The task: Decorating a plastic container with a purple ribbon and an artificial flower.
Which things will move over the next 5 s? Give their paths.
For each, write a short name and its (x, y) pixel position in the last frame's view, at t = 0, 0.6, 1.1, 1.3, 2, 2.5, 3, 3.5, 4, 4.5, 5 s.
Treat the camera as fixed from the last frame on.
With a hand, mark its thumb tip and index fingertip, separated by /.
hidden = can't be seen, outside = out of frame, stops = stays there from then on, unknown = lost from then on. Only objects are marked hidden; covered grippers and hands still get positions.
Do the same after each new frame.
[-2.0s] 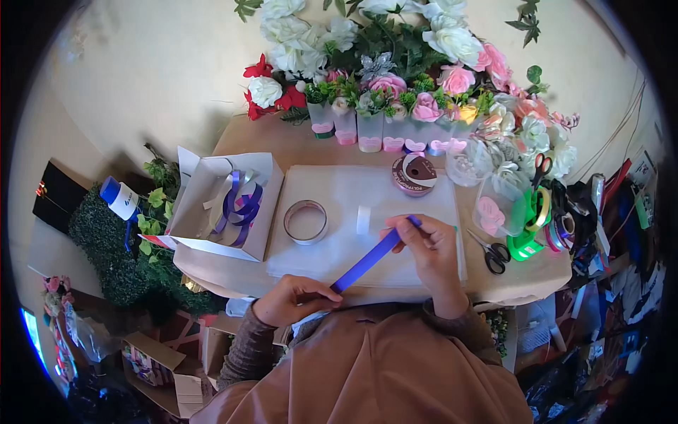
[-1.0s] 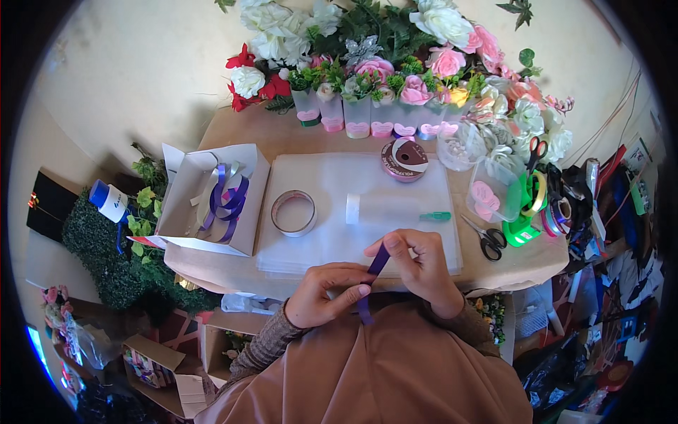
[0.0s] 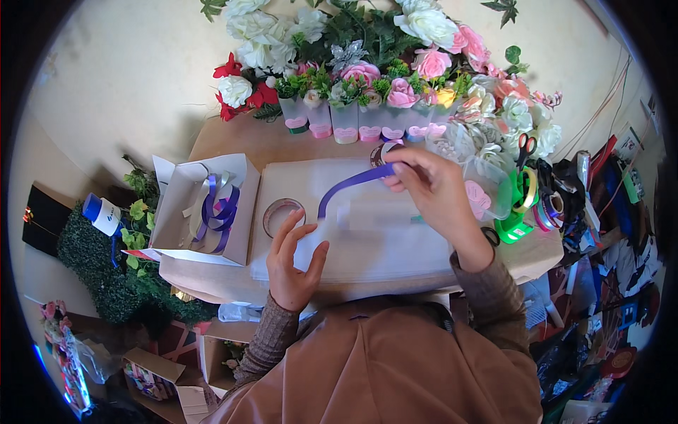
purple ribbon strip: (352, 181) (343, 214) (350, 213) stops
roll of white double-sided tape: (283, 217) (283, 217) (287, 218) (298, 228) (348, 251) (347, 249) (350, 255) (360, 267) (358, 273) (362, 276) (366, 281)
black-handled scissors: (490, 235) (490, 235) (490, 235) (490, 235) (490, 235) (490, 235) (490, 235) (490, 235) (490, 235) (482, 242) (435, 269)
left hand: (325, 248)/(314, 228) (309, 250)/(301, 234) (306, 234)/(278, 193) (316, 249)/(279, 201) (357, 276)/(337, 232) (351, 273)/(351, 248) (361, 284)/(355, 259) (371, 300)/(357, 248) (363, 307)/(353, 250) (367, 309)/(356, 248) (370, 313)/(364, 254)
right hand: (401, 164)/(390, 157) (342, 180)/(337, 183) (358, 176)/(352, 167) (356, 196)/(349, 175) (364, 270)/(365, 239) (367, 273)/(377, 243) (365, 277)/(370, 246) (376, 264)/(380, 256) (474, 238)/(471, 227) (488, 255)/(494, 240) (434, 294)/(439, 253)

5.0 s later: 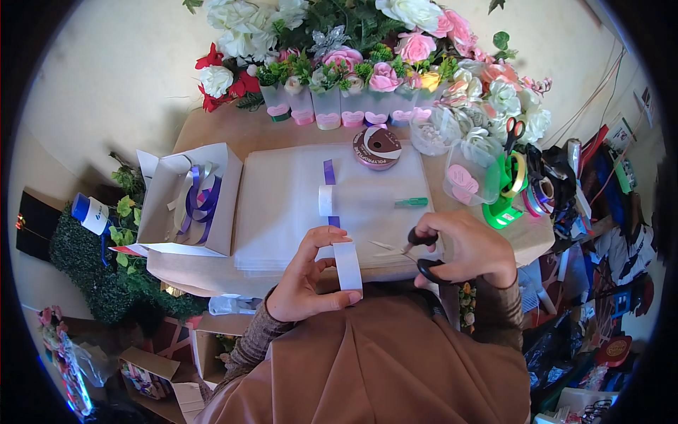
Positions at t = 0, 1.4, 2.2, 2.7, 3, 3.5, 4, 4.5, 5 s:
roll of white double-sided tape: (347, 268) hidden hidden (353, 275) (353, 276) (287, 227) (271, 219) stops
black-handled scissors: (415, 254) (395, 248) (394, 247) (395, 247) (394, 246) (403, 229) (448, 240) (393, 229) (390, 238)
small piece of white tape: hidden hidden hidden hidden (350, 250) (326, 233) (302, 216) (353, 239) (353, 247)
right hand: (421, 281)/(424, 238) (410, 275)/(417, 238) (413, 270)/(416, 236) (412, 267)/(416, 236) (410, 267)/(415, 234) (417, 251)/(418, 217) (425, 256)/(428, 237) (366, 244)/(366, 233) (366, 252)/(367, 244)

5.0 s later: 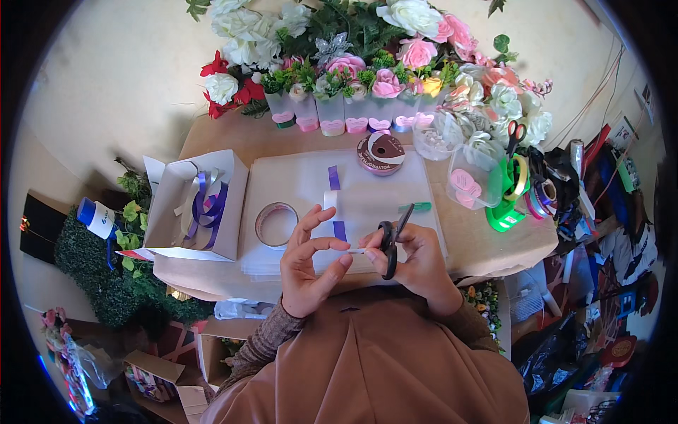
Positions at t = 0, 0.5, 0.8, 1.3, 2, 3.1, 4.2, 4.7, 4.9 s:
purple ribbon strip: (336, 205) (336, 205) (336, 205) (336, 205) (336, 205) (336, 214) (366, 278) (361, 283) (357, 279)
black-handled scissors: (393, 242) (391, 240) (385, 246) (352, 281) (351, 271) (470, 229) (466, 224) stops
small piece of white tape: (357, 251) (357, 254) (333, 241) (325, 237) (334, 243) hidden hidden hidden hidden
left hand: (348, 262)/(346, 248) (350, 268)/(351, 259) (329, 255)/(327, 251) (308, 243)/(308, 246) (319, 248)/(319, 248) (349, 251)/(324, 215) (355, 322)/(347, 259) (337, 244)/(293, 204) (337, 240)/(296, 196)
right hand: (370, 256)/(371, 248) (367, 254)/(368, 244) (361, 278)/(367, 254) (345, 307)/(353, 295) (345, 295)/(352, 289) (471, 236)/(481, 233) (370, 252)/(360, 263) (361, 267)/(363, 272) (363, 260)/(360, 263)

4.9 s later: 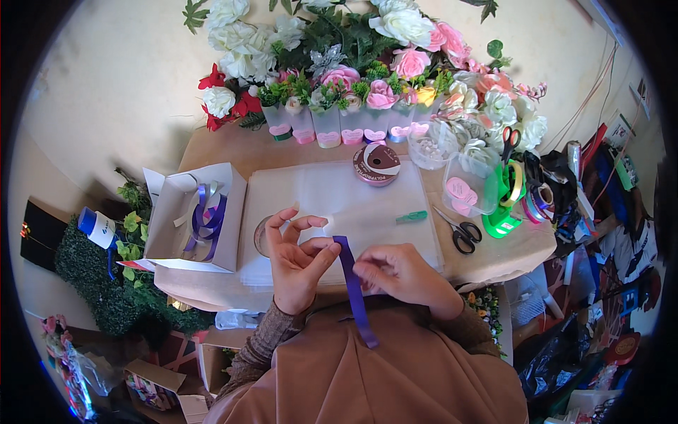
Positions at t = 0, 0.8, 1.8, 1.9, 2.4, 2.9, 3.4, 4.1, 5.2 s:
purple ribbon strip: (354, 288) (359, 284) (363, 284) (362, 284) (365, 284) (368, 289) (366, 281) (353, 286) (356, 287)
small piece of white tape: hidden (366, 235) (357, 248) (356, 248) (357, 247) (356, 246) (355, 249) (354, 254) (350, 255)
left hand: (333, 251)/(292, 209) (349, 263)/(306, 212) (349, 257)/(312, 212) (349, 257)/(312, 212) (350, 257)/(311, 212) (349, 256)/(309, 213) (347, 255)/(306, 212) (346, 259)/(300, 206) (346, 261)/(296, 205)
right hand: (359, 270)/(357, 272) (367, 240)/(369, 233) (363, 249)/(365, 246) (362, 249)/(365, 246) (362, 248)/(366, 245) (361, 248)/(365, 243) (359, 243)/(365, 236) (360, 259)/(363, 249) (358, 264)/(360, 253)

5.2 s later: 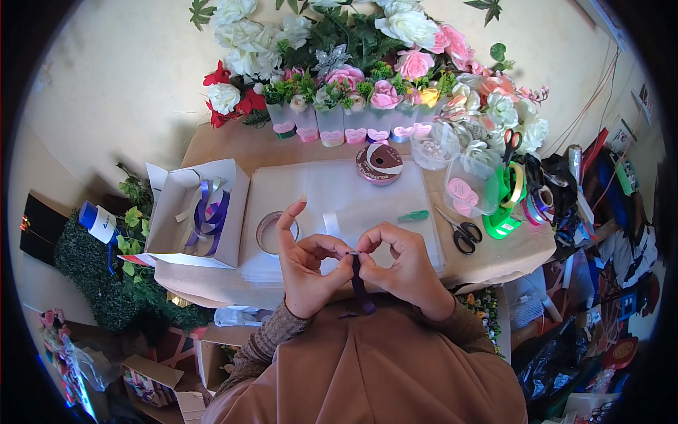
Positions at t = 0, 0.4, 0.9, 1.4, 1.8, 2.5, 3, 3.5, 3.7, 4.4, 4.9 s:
purple ribbon strip: (358, 284) (359, 285) (358, 278) (354, 277) (344, 280) (344, 274) (356, 273) (362, 276) (365, 281) (343, 239) (364, 267)
small piece of white tape: (353, 252) (353, 253) (357, 243) (355, 239) hidden hidden hidden (347, 235) (348, 236) (292, 223) hidden
left hand: (348, 258)/(300, 201) (349, 259)/(302, 201) (352, 254)/(310, 202) (350, 251)/(307, 203) (350, 252)/(307, 204) (354, 252)/(310, 203) (345, 250)/(302, 204) (345, 251)/(300, 203) (347, 250)/(303, 203) (308, 236)/(244, 213) (333, 256)/(287, 201)
right hand: (360, 261)/(362, 250) (358, 260)/(361, 249) (364, 249)/(366, 241) (367, 247)/(365, 235) (364, 249)/(364, 237) (373, 244)/(376, 235) (475, 146)/(479, 140) (447, 133)/(445, 130) (449, 134)/(447, 130) (384, 252)/(385, 241) (372, 226)/(377, 228)

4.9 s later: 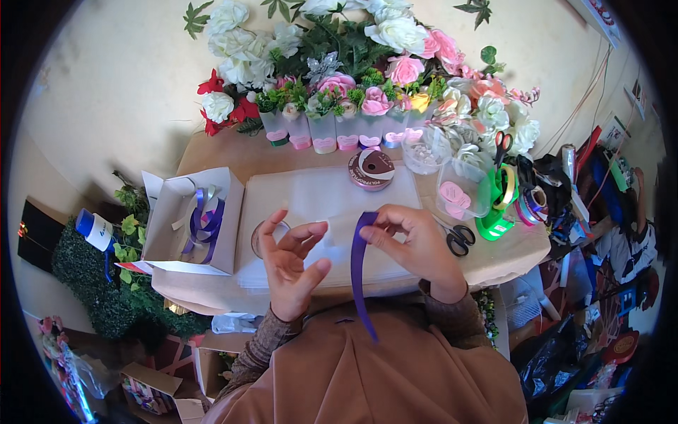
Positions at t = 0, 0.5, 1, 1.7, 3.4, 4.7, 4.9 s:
purple ribbon strip: (357, 271) (344, 296) (347, 296) (358, 279) (363, 276) (360, 258) (356, 258)
small piece of white tape: hidden (356, 232) (343, 243) (337, 240) (337, 237) hidden hidden
left hand: (327, 261)/(280, 208) (344, 264)/(317, 228) (345, 258)/(318, 222) (328, 250)/(299, 217) (330, 250)/(295, 216) (342, 258)/(298, 223) (338, 255)/(293, 215)
right hand: (364, 231)/(369, 233) (355, 234)/(359, 223) (346, 240)/(351, 230) (344, 244)/(345, 241) (344, 240)/(346, 238) (345, 238)/(348, 234) (345, 242)/(347, 232)

